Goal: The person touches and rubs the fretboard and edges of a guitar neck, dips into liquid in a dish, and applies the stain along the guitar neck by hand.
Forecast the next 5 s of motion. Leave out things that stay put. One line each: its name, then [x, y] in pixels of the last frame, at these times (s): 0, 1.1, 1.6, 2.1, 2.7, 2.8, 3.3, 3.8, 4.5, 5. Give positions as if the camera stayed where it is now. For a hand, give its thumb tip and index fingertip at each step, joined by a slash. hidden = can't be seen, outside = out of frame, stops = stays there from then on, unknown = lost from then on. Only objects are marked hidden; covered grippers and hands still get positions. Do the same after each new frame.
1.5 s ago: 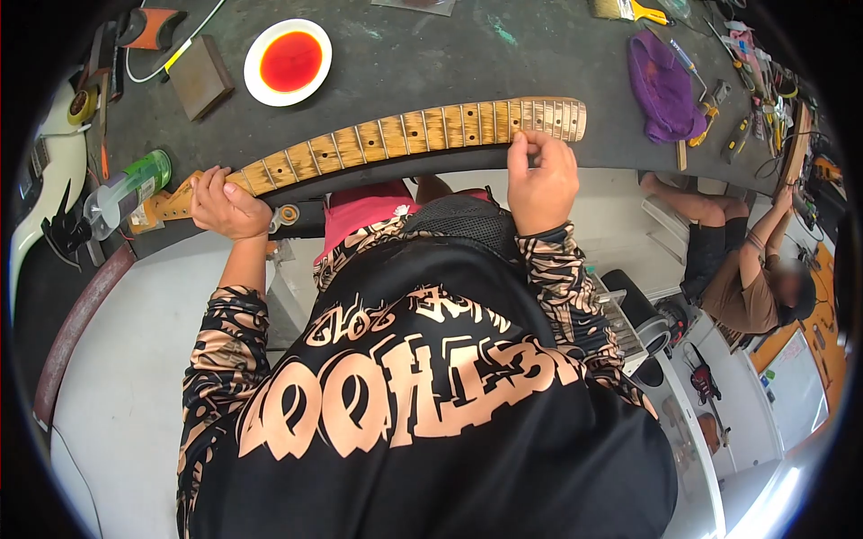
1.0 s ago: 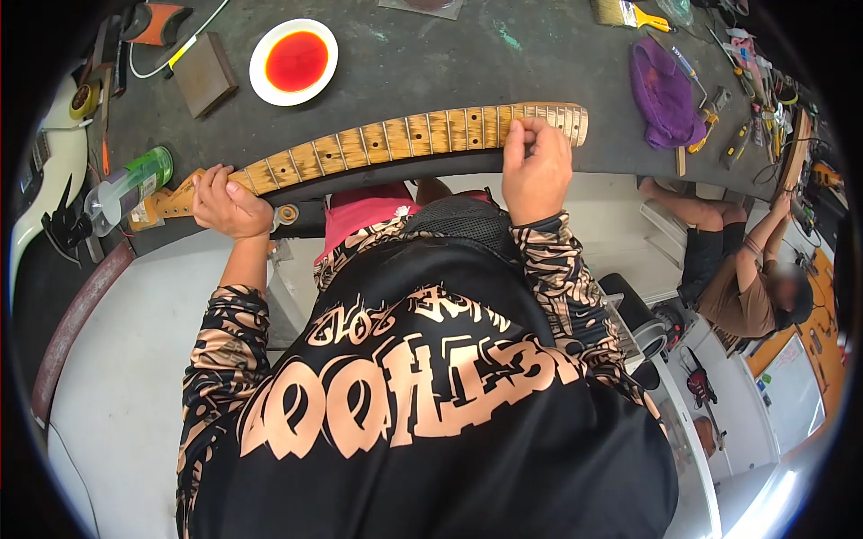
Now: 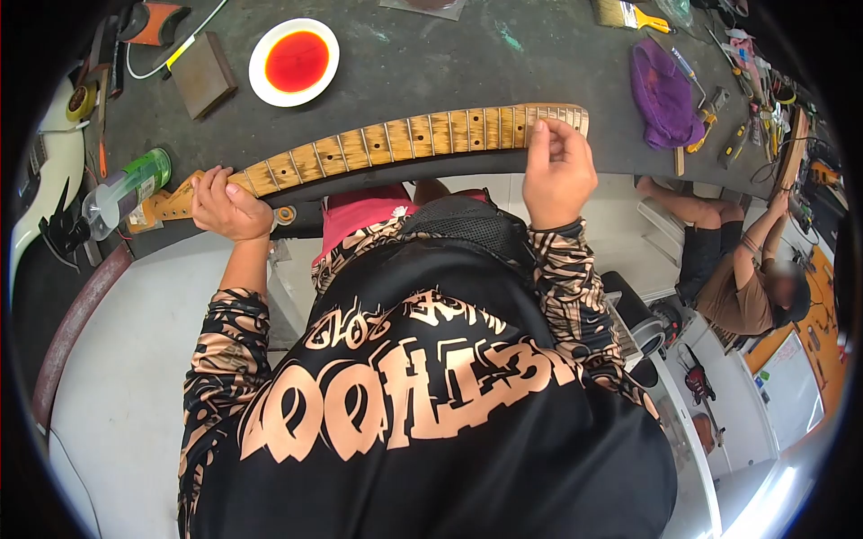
small stain applicator pad: [541, 120] [500, 126] [535, 130] [533, 105] [534, 125] [527, 131] [530, 140] [532, 143] [537, 129] [524, 121]
left hand: [230, 184]/[227, 167] [229, 184]/[227, 167] [231, 186]/[228, 168] [229, 185]/[226, 169] [230, 185]/[226, 168] [230, 185]/[226, 169] [230, 185]/[226, 168] [231, 185]/[224, 167] [232, 195]/[221, 166] [247, 202]/[224, 162]
right hand: [534, 126]/[541, 125] [496, 135]/[504, 129] [532, 141]/[536, 135] [529, 115]/[535, 113] [528, 133]/[537, 134] [525, 137]/[534, 138] [526, 149]/[534, 149] [529, 151]/[536, 150] [529, 135]/[535, 135] [517, 128]/[523, 129]

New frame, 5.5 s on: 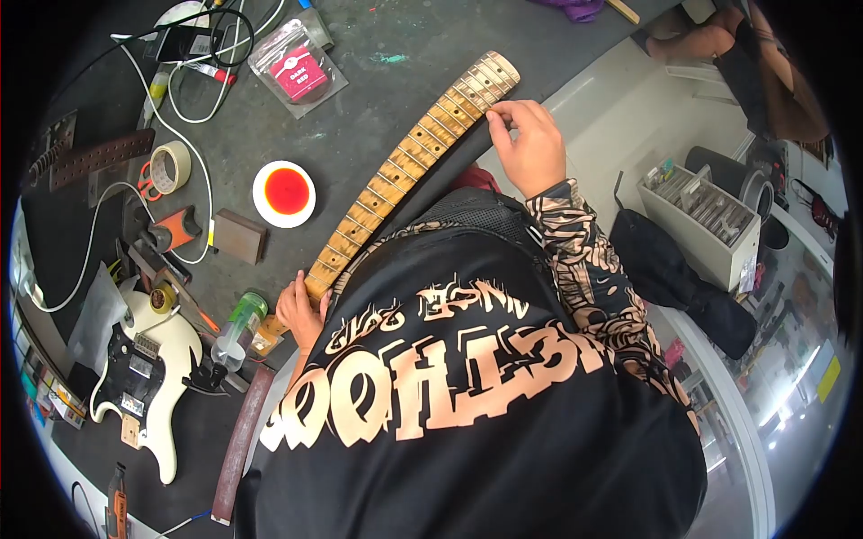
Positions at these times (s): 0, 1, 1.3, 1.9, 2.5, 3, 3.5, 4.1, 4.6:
wooden guitar neck: [380, 194] [384, 197] [386, 199] [389, 201] [388, 200] [389, 200] [443, 127] [453, 124] [459, 115]
small stain applicator pad: [489, 110] [480, 98] [473, 98] [466, 89] [463, 82] [454, 86] [460, 84] [459, 88] [472, 73]
right hand: [492, 116]/[497, 112] [484, 106]/[488, 100] [478, 103]/[482, 99] [469, 96]/[474, 93] [463, 88]/[469, 85] [461, 89]/[466, 85] [463, 88]/[471, 85] [462, 93]/[470, 89] [476, 77]/[484, 76]

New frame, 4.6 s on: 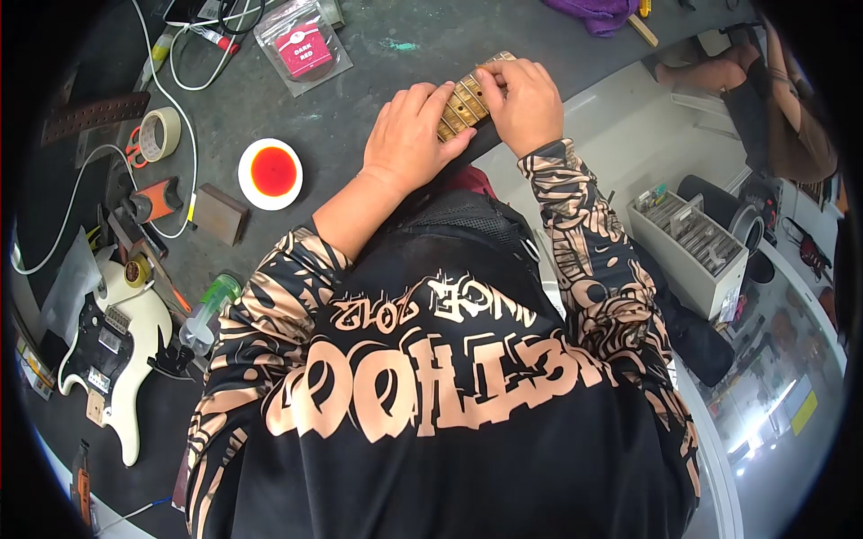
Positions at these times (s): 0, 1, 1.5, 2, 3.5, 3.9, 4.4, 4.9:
small stain applicator pad: [477, 69] [479, 86] [493, 91] [497, 97] [488, 89] [489, 97] [492, 83] [482, 71]
right hand: [482, 74]/[490, 73] [485, 88]/[493, 86] [492, 99]/[501, 98] [495, 105]/[504, 101] [487, 94]/[495, 92] [490, 102]/[497, 99] [491, 87]/[497, 83] [483, 76]/[490, 74]

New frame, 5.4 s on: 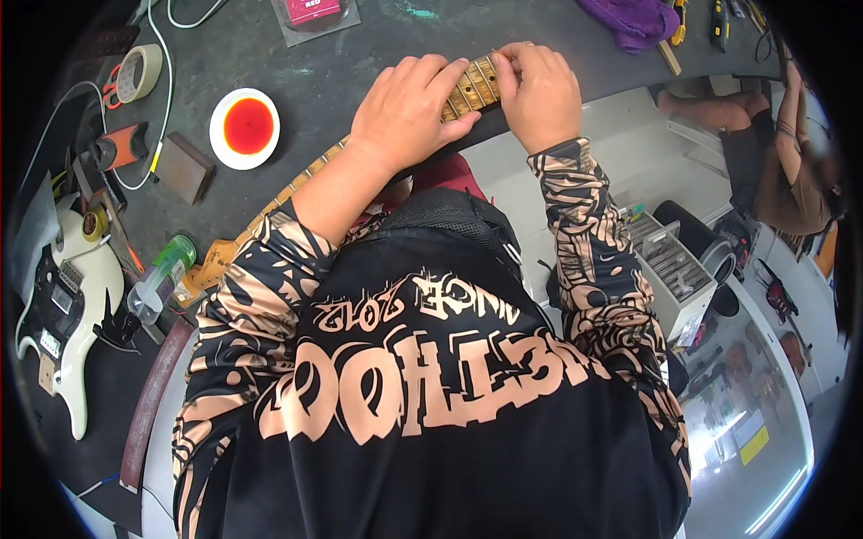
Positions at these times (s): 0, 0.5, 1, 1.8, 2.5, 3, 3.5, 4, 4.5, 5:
wooden guitar neck: [467, 92] [465, 92] [468, 88] [322, 162] stops
small stain applicator pad: [495, 51] [491, 46] [513, 69] [512, 72] [513, 79] [505, 57] [525, 87] [508, 54] [509, 92] [506, 81]
right hand: [501, 56]/[507, 57] [495, 54]/[500, 53] [511, 73]/[516, 72] [515, 82]/[517, 74] [513, 85]/[516, 80] [508, 65]/[513, 62] [522, 90]/[529, 88] [508, 58]/[512, 55] [509, 93]/[511, 87] [507, 84]/[509, 77]

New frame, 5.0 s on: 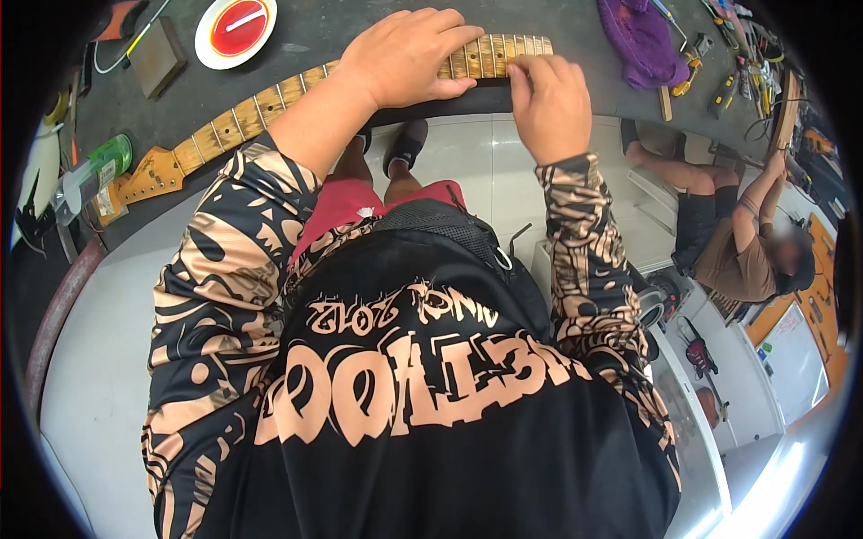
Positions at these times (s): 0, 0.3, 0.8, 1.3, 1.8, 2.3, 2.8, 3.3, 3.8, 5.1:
small stain applicator pad: [511, 63] [495, 38] [529, 66] [528, 43] [525, 32] [534, 35] [560, 80] [617, 122] [651, 98] [639, 134]
left hand: [467, 80]/[478, 30] [465, 78]/[478, 33] [464, 74]/[481, 31] [464, 75]/[480, 30] [465, 79]/[482, 32] [472, 83]/[490, 34] [456, 78]/[479, 30] [321, 197]/[317, 191] [334, 203]/[340, 200] [321, 298]/[325, 297]
right hand: [511, 66]/[516, 61] [498, 47]/[501, 41] [533, 72]/[537, 70] [530, 50]/[532, 48] [531, 40]/[532, 35] [538, 46]/[541, 40] [564, 85]/[564, 81] [616, 125]/[615, 123] [652, 110]/[651, 105] [641, 143]/[641, 136]

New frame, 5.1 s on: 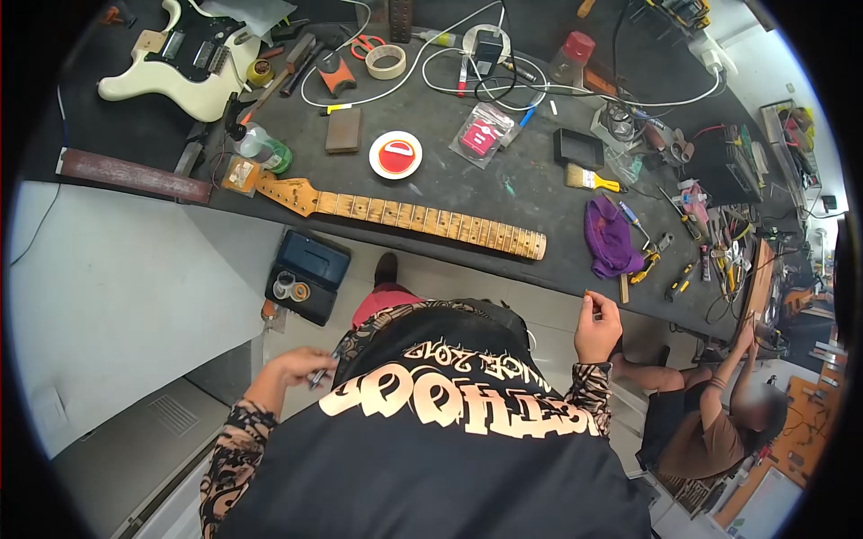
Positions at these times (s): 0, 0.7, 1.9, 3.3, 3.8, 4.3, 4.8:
small stain applicator pad: [588, 292] [605, 272] hidden [626, 338] [574, 312] [527, 313] [542, 285]
smartphone: [321, 373] [248, 458] [162, 476] hidden hidden hidden hidden
left hand: [333, 361]/[333, 365] [230, 447]/[244, 449] [171, 495]/[150, 467] [317, 357]/[337, 344] [294, 314]/[316, 303] [300, 299]/[319, 293] [284, 290]/[283, 295]
right hand: [588, 298]/[589, 295] [607, 276]/[608, 272] [633, 244]/[637, 243] [625, 343]/[628, 339] [573, 316]/[577, 314] [527, 317]/[530, 316] [540, 288]/[542, 286]

